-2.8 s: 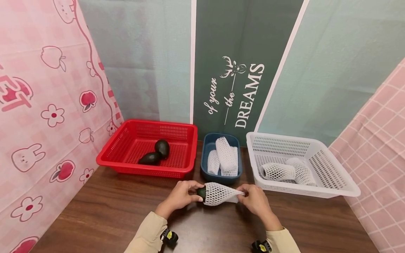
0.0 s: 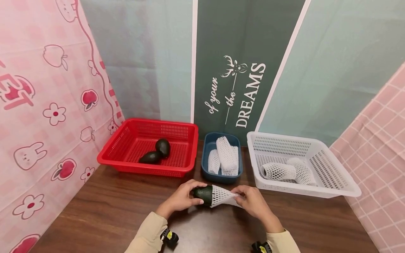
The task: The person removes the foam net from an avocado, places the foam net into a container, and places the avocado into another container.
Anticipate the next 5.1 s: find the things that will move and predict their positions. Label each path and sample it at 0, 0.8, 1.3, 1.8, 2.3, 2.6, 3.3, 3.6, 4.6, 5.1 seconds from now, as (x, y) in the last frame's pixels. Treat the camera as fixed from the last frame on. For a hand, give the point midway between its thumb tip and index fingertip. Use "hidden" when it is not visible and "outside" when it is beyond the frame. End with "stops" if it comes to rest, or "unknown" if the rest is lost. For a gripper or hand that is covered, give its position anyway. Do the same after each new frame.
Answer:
dark green avocado: (206, 195) (193, 195) (194, 194) (185, 189) (174, 188) (169, 187) (162, 186) (160, 187) (159, 167) (165, 160)
white foam net sleeve: (225, 197) (232, 198) (233, 193) (233, 174) (225, 159) (219, 153) (212, 154) stops
left hand: (208, 197) (196, 195) (196, 194) (187, 191) (177, 190) (172, 191) (165, 191) (165, 190) (163, 170) (169, 161)
right hand: (239, 198) (248, 199) (250, 194) (246, 175) (238, 161) (230, 154) (228, 157) (226, 159) (213, 167) (208, 169)

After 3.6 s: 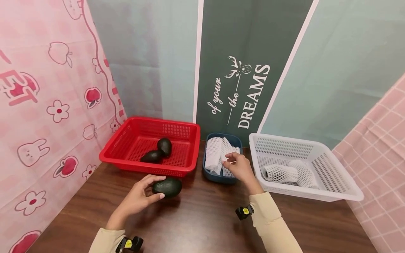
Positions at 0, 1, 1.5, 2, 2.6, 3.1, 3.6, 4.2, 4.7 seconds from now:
dark green avocado: (167, 187) (167, 168) (172, 160) stops
left hand: (167, 190) (166, 170) (171, 161) (173, 160) (186, 168) (199, 171) (206, 175) (215, 178) (222, 183)
right hand: (228, 160) (215, 167) (210, 170) (211, 172) (219, 173) (232, 170) (245, 169) (264, 167) (273, 170)

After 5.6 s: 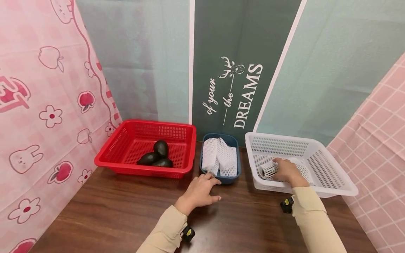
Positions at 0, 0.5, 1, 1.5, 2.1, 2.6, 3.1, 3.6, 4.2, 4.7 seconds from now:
dark green avocado: (271, 171) (272, 171) (273, 172) (276, 166) (276, 161) (272, 162) (266, 166) (257, 169) (242, 176) (225, 183)
white foam net sleeve: (272, 171) (271, 171) (272, 172) (271, 165) (271, 159) (267, 160) (260, 164) (253, 166) (241, 173) (224, 182)
left hand: (224, 192) (224, 196) (221, 196) (220, 190) (219, 185) (216, 188) (208, 191) (202, 193) (190, 194) (182, 195)
right hand: (280, 172) (276, 173) (277, 174) (277, 168) (277, 162) (274, 164) (269, 169) (260, 171) (243, 178) (227, 186)

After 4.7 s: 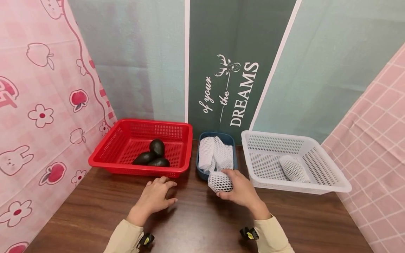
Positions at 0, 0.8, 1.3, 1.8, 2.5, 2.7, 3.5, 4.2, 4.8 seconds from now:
dark green avocado: (222, 183) (210, 189) (210, 189) (210, 190) stops
white foam net sleeve: (221, 182) (208, 189) (209, 188) (209, 190) (214, 191) (214, 191) (214, 191) (211, 192) (210, 193)
left hand: (179, 195) (169, 194) (172, 194) (181, 193) (205, 190) (208, 189) (209, 192) (207, 193) (205, 191)
right hand: (224, 184) (212, 191) (213, 191) (218, 190) (240, 198) (238, 201) (231, 197) (226, 197) (229, 200)

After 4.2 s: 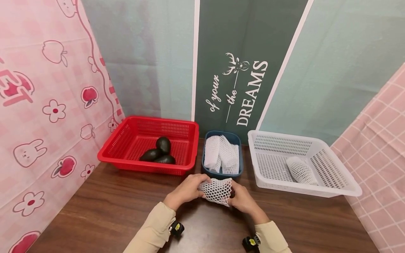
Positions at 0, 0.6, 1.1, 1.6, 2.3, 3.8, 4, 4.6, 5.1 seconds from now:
dark green avocado: (216, 190) (217, 191) (220, 193) (222, 194) (222, 193) (224, 194) (227, 193) (236, 193) (240, 194)
white foam net sleeve: (216, 190) (215, 191) (213, 193) (210, 193) (215, 193) (213, 194) (210, 193) (194, 193) (199, 190)
left hand: (212, 191) (210, 190) (206, 190) (203, 190) (215, 195) (213, 194) (209, 194) (195, 193) (202, 186)
right hand: (231, 197) (235, 199) (231, 198) (231, 197) (228, 196) (227, 196) (229, 196) (239, 195) (244, 196)

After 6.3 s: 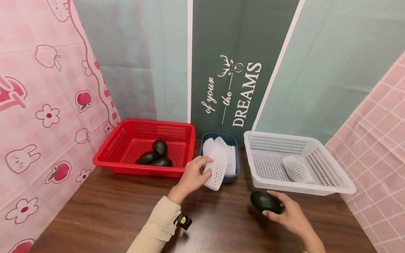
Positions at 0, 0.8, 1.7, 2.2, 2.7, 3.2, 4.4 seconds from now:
dark green avocado: (266, 202) (274, 207) (272, 207) (261, 199) (250, 190) (235, 187) (213, 178)
white foam net sleeve: (216, 169) (219, 151) (218, 155) stops
left hand: (216, 167) (221, 153) (219, 155) (214, 166) (203, 173) (191, 176) (172, 185)
right hand: (271, 204) (279, 207) (277, 208) (267, 201) (255, 192) (239, 188) (215, 180)

